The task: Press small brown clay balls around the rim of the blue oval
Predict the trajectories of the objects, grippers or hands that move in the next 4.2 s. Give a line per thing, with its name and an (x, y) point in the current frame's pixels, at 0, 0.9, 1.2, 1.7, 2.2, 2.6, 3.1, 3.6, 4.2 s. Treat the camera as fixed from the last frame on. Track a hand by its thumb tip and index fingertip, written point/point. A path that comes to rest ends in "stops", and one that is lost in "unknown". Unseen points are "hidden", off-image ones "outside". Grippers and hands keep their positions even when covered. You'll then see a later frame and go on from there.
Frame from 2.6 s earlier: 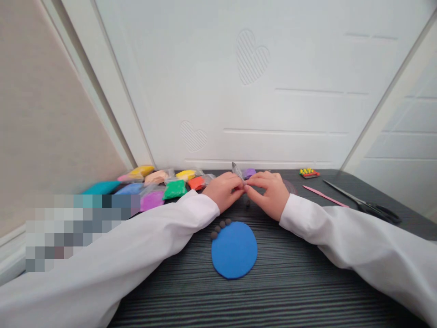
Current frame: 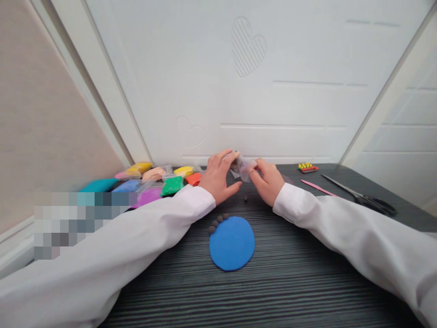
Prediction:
left hand: (241, 184)/(240, 155) (234, 181)/(236, 162) (236, 183)/(239, 166) (235, 181)/(238, 166) (236, 180)/(238, 163) (237, 182)/(238, 164) (239, 183)/(238, 164) (239, 182)/(239, 166) (240, 183)/(241, 171)
right hand: (251, 169)/(249, 173) (249, 174)/(243, 172) (253, 174)/(239, 172) (256, 173)/(241, 179) (253, 172)/(237, 172) (252, 173)/(239, 176) (247, 172)/(241, 167) (245, 175)/(242, 172) (245, 176)/(241, 175)

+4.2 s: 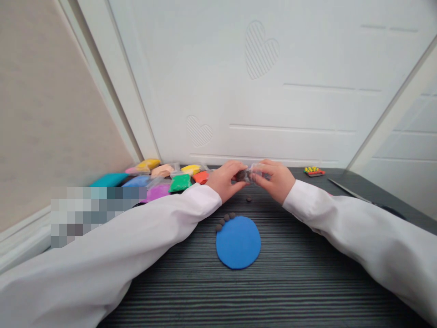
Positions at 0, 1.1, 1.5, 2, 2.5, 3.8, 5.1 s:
clear bag of brown clay: (245, 174) (246, 175) (247, 175) (238, 165) (241, 169) (235, 180) (234, 180)
small brown clay piece: (249, 199) (249, 199) (249, 199) (249, 199) (246, 200) (302, 238) hidden
left hand: (247, 184)/(248, 171) (246, 183)/(249, 170) (247, 183)/(250, 172) (239, 172)/(236, 164) (242, 176)/(237, 168) (233, 190)/(233, 178) (231, 186)/(229, 177)
right hand: (252, 176)/(248, 175) (252, 179)/(249, 180) (253, 180)/(255, 185) (261, 166)/(255, 164) (252, 200)/(245, 201) (295, 230)/(286, 237) (315, 212)/(322, 243)

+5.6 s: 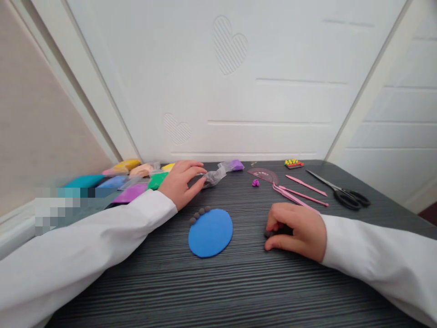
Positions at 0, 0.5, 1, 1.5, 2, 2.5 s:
left hand: (205, 181)/(207, 173) (204, 180)/(207, 175) (203, 175)/(208, 169) (193, 222)/(207, 205) (182, 192)/(186, 181) (183, 193)/(187, 184)
right hand: (266, 245)/(271, 233) (282, 269)/(264, 232) (274, 242)/(262, 242) (252, 258)/(239, 217) (235, 309)/(204, 261) (245, 287)/(225, 226)

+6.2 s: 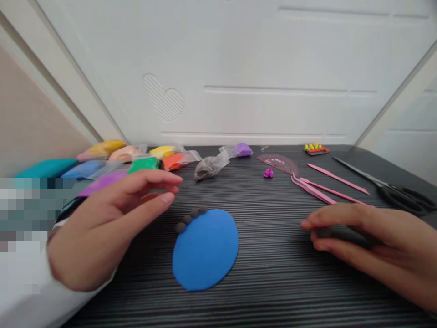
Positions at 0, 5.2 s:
left hand: (175, 194)/(177, 181) (200, 214)/(204, 201)

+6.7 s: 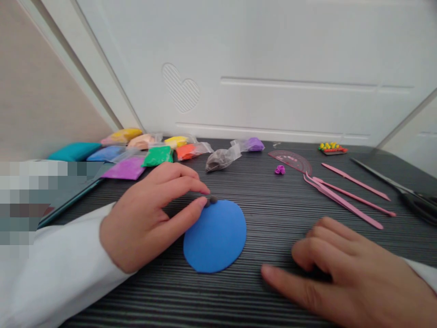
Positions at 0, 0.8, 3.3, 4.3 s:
left hand: (201, 202)/(209, 196) (218, 263)/(228, 245) (212, 238)/(234, 206) (203, 237)/(227, 208)
right hand: (290, 305)/(271, 276) (289, 300)/(267, 282) (298, 293)/(280, 284) (295, 275)/(265, 255)

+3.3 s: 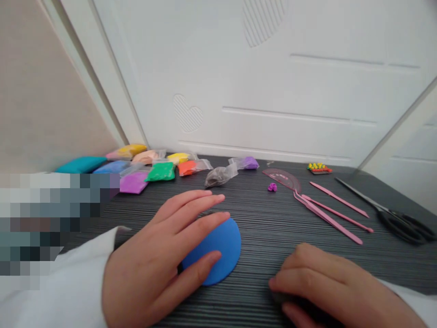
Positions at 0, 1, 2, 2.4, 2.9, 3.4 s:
small brown clay piece: (279, 296) hidden hidden (272, 271) (272, 267) (293, 274)
left hand: (210, 250)/(230, 220) (201, 250)/(224, 222) (203, 248)/(227, 220) (203, 249)/(227, 222) (207, 243)/(229, 218) (186, 212)/(207, 196)
right hand: (286, 304)/(271, 295) (284, 286)/(258, 268) outside/(254, 276) outside/(260, 254) (281, 280)/(286, 278) (300, 323)/(282, 253)

